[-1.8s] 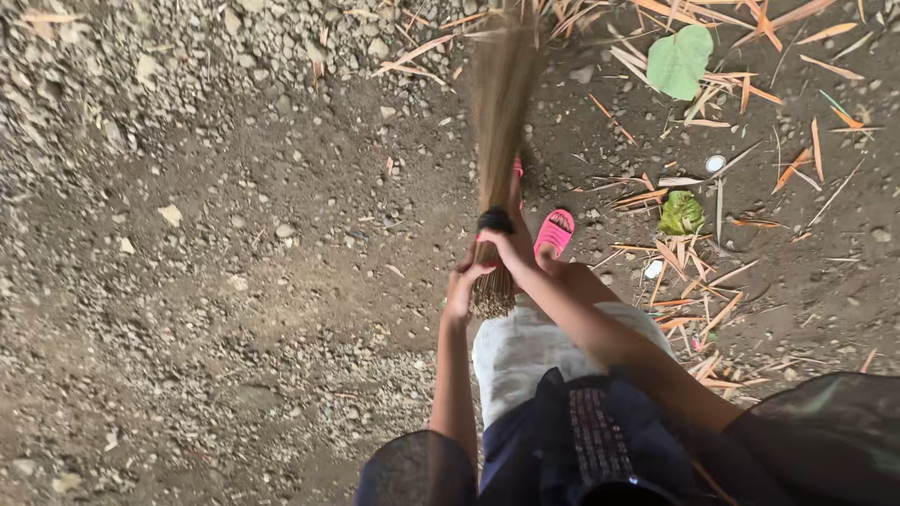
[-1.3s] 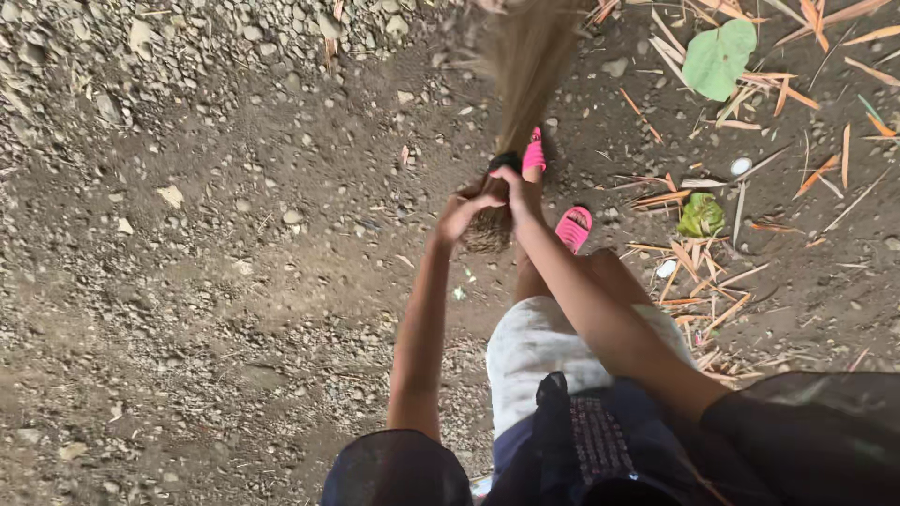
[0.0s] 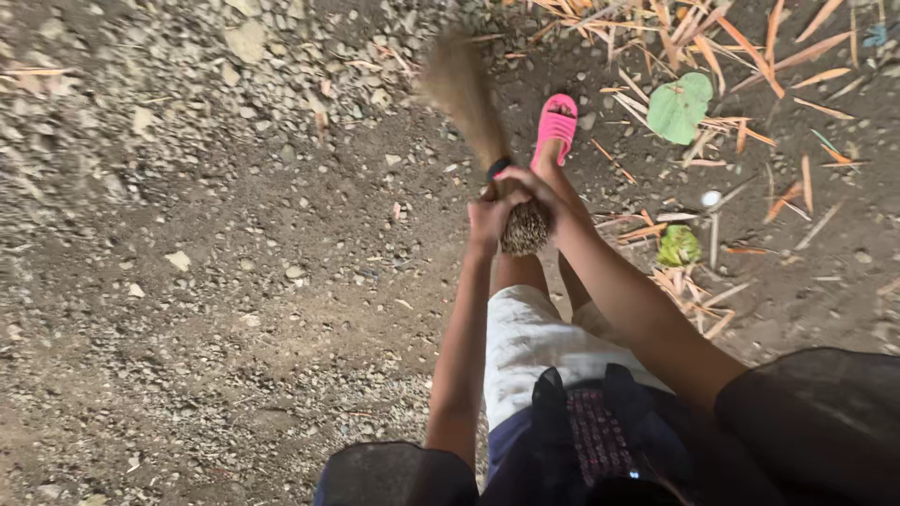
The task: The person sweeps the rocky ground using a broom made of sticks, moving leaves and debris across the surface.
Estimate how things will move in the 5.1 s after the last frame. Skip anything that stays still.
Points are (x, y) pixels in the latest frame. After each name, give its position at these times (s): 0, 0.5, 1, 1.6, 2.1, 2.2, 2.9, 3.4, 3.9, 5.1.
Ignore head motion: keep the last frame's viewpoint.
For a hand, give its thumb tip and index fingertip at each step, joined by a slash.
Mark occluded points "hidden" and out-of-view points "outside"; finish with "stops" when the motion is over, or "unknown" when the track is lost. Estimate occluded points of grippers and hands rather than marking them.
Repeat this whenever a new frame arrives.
stick broom with black band: (485, 141) (518, 71) (652, 19) outside outside outside outside outside outside outside
left hand: (524, 192)/(519, 186) (544, 165)/(526, 151) (639, 90)/(597, 56) (536, 36)/(530, 44) (427, 2)/(419, 19) outside/(424, 14) outside outside outside outside
right hand: (507, 167)/(497, 170) (538, 137)/(530, 142) (615, 95)/(606, 104) (527, 8)/(519, 27) outside/(409, 27) outside/(407, 0) outside outside outside outside

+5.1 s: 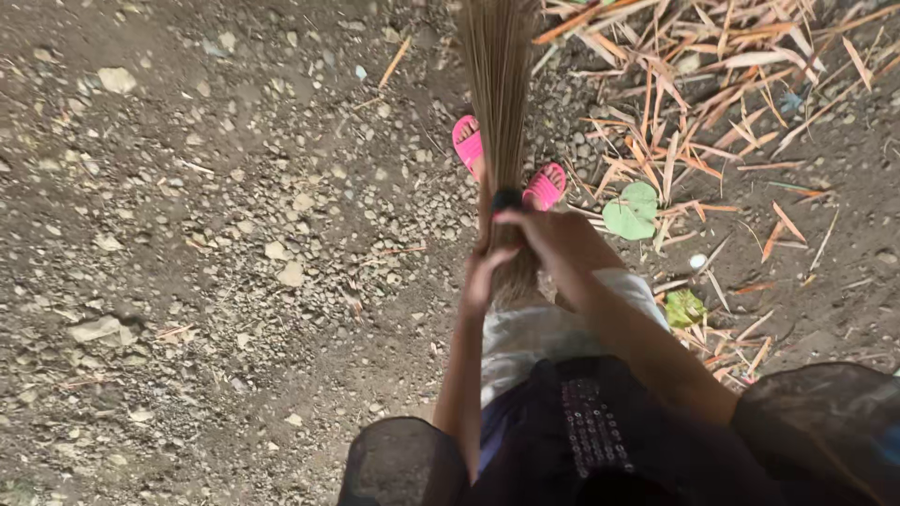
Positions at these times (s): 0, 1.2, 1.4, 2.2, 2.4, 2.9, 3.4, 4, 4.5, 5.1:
stick broom with black band: (503, 155) (421, 87) (493, 58) outside (594, 43) outside outside outside outside outside
left hand: (511, 253)/(505, 229) (463, 163)/(451, 153) (491, 145)/(490, 133) (653, 93)/(641, 98) (654, 124)/(618, 121) (710, 79)/(694, 71) outside outside outside outside
right hand: (509, 218)/(504, 216) (437, 134)/(435, 134) (483, 112)/(476, 120) (646, 61)/(631, 70) (607, 113)/(593, 133) (733, 8)/(703, 25) outside outside outside outside

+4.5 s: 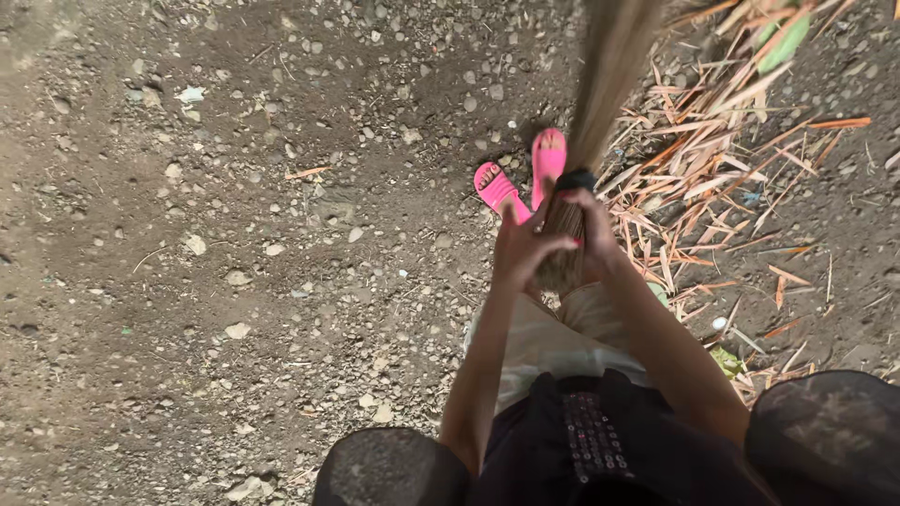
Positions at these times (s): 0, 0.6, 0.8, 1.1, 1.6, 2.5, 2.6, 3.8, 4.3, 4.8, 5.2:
stick broom with black band: (588, 141) (568, 74) (533, 56) (508, 11) outside outside outside outside outside outside outside
left hand: (570, 244)/(553, 208) (577, 162)/(569, 156) (542, 168)/(529, 149) (592, 88)/(574, 94) (649, 13)/(615, 1) outside outside outside outside outside outside
right hand: (564, 198)/(552, 189) (571, 133)/(555, 137) (527, 136)/(516, 141) (564, 74)/(544, 85) outside outside outside outside outside outside outside

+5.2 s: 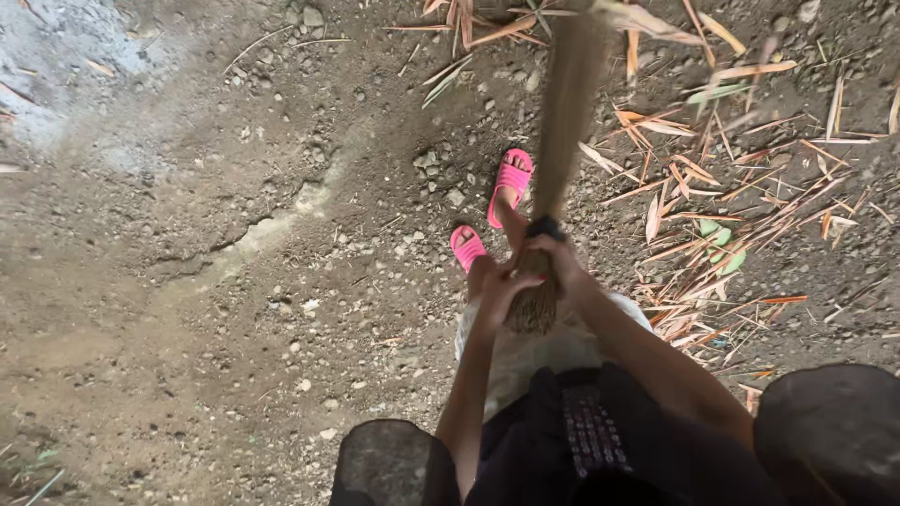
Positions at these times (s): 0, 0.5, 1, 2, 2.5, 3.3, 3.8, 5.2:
stick broom with black band: (554, 176) (549, 136) (407, 133) (382, 12) outside outside outside outside
left hand: (537, 281)/(531, 263) (583, 213)/(569, 196) (450, 209)/(436, 196) (431, 81)/(428, 84) (443, 73)/(435, 71) outside outside outside
right hand: (531, 244)/(522, 249) (552, 190)/(533, 198) (434, 186)/(432, 192) (417, 61)/(404, 80) (433, 54)/(429, 64) outside outside outside

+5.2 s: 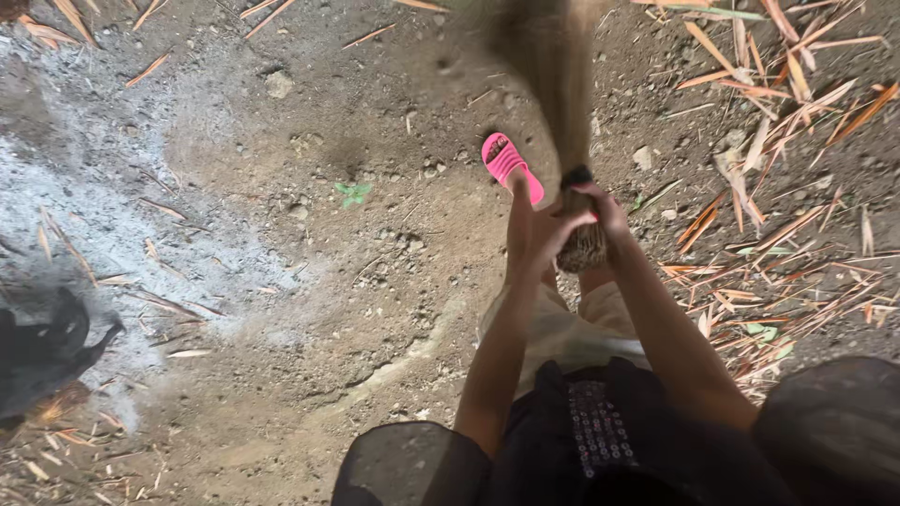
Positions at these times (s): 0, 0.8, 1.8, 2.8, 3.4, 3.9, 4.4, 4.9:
stick broom with black band: (568, 134) (513, 59) outside outside outside (789, 62) outside outside
left hand: (580, 209)/(559, 189) (529, 127)/(522, 115) outside outside (815, 68)/(782, 51) (838, 154)/(793, 146) (880, 25)/(831, 0) outside
right hand: (577, 188)/(565, 194) (514, 103)/(502, 114) outside outside (780, 49)/(755, 61) (738, 138)/(731, 124) outside outside

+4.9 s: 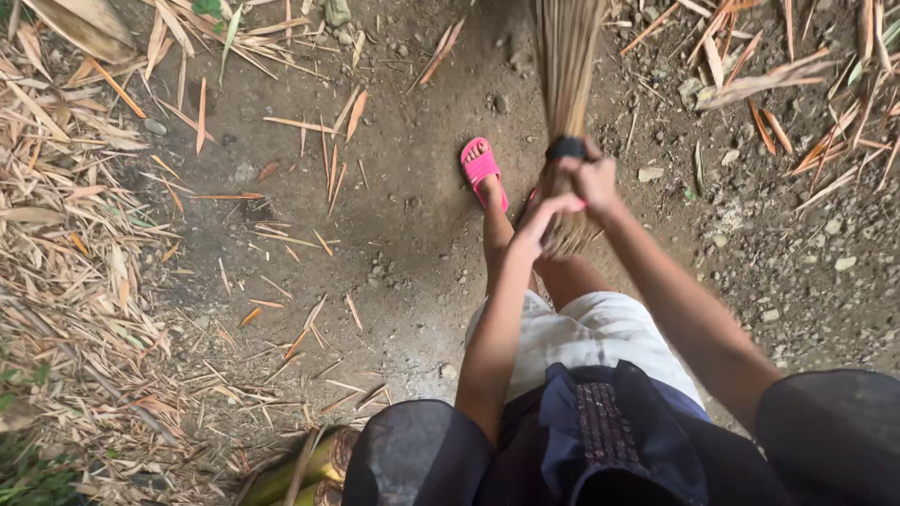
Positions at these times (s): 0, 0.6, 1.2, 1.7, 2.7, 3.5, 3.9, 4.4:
stick broom with black band: (565, 115) (347, 208) (415, 165) (533, 52) outside (813, 32) outside outside
left hand: (577, 207)/(569, 179) (402, 237)/(396, 228) (480, 217)/(459, 199) (607, 150)/(548, 122) (722, 13)/outside (790, 71)/(730, 56) (781, 68)/(736, 10) (742, 29)/outside
right hand: (561, 169)/(567, 153) (378, 238)/(373, 230) (459, 215)/(456, 199) (558, 140)/(558, 128) outside (756, 54)/(731, 55) (725, 48)/(704, 43) (690, 16)/(669, 7)

